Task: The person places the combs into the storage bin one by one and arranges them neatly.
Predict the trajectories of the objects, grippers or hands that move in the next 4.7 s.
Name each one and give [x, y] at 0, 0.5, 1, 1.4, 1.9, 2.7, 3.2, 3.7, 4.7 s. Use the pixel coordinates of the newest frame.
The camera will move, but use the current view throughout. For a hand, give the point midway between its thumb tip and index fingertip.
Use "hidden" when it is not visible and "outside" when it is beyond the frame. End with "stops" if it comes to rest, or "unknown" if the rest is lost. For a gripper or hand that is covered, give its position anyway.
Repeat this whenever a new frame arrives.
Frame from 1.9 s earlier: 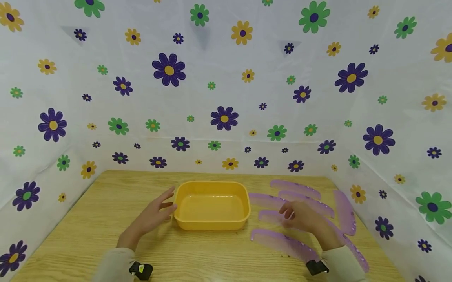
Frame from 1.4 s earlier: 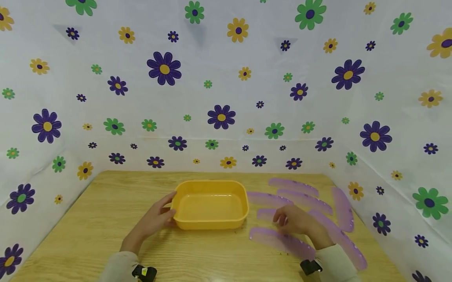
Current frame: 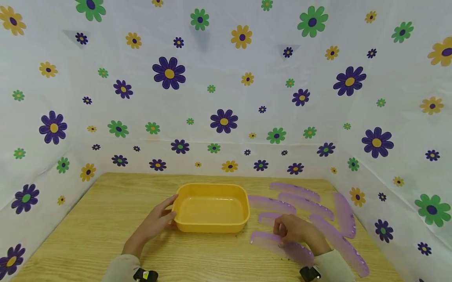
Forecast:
translucent purple comb: [283, 246] [285, 243] [287, 238] [291, 231] [292, 219] [281, 205] [270, 202] [260, 201] [241, 197]
right hand: [277, 237] [279, 233] [280, 226] [284, 219] [283, 208] [273, 194] [263, 191] [255, 190] [237, 187]

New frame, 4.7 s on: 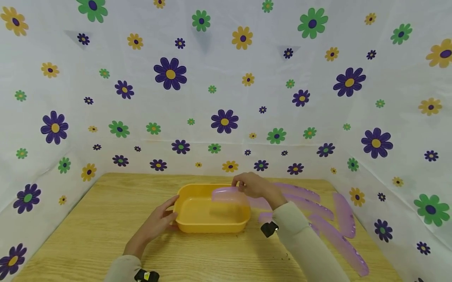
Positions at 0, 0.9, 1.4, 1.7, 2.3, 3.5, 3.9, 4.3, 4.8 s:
translucent purple comb: [242, 197] [226, 199] [217, 202] [213, 204] [211, 211] [210, 216] stops
right hand: [237, 187] [223, 188] [215, 192] [212, 194] [212, 201] [212, 207] [212, 209] [211, 211] [213, 205]

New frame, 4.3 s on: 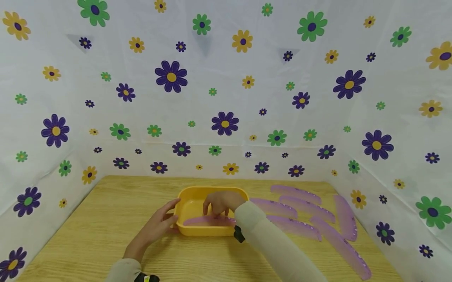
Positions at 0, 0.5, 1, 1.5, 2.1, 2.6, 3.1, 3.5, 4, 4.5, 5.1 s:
right hand: [212, 213] [213, 207] [242, 199] [266, 208] [277, 212] [282, 214] [287, 216] [287, 217] stops

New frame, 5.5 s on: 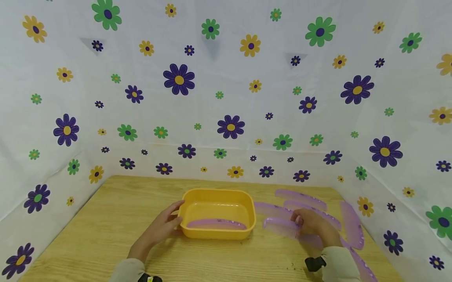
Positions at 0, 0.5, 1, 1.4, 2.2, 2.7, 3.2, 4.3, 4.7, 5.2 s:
translucent purple comb: [295, 230] [294, 226] [293, 223] [294, 222] [294, 221] [295, 221] [297, 219] [286, 204] [278, 201] [271, 202]
right hand: [294, 225] [293, 220] [292, 218] [291, 215] [292, 214] [291, 214] [294, 210] [282, 197] [276, 194] [269, 194]

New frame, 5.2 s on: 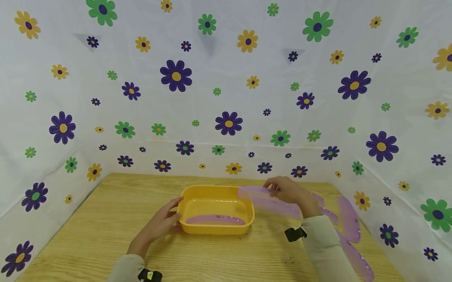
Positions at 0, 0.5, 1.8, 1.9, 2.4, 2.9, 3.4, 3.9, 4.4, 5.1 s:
translucent purple comb: [269, 197] [263, 198] [245, 196] [243, 196] [236, 197] [230, 196] [224, 197] [219, 199] [217, 201] [216, 204]
right hand: [267, 190] [261, 190] [243, 189] [242, 189] [235, 190] [231, 189] [225, 190] [221, 192] [220, 195] [219, 197]

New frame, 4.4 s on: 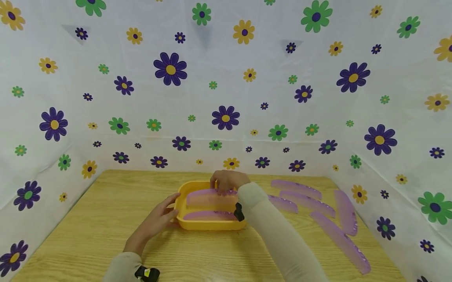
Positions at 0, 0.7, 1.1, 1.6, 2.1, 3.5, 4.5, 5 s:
right hand: [217, 191] [216, 194] [217, 194] [216, 194] [215, 196] [233, 187] [256, 191] [267, 194]

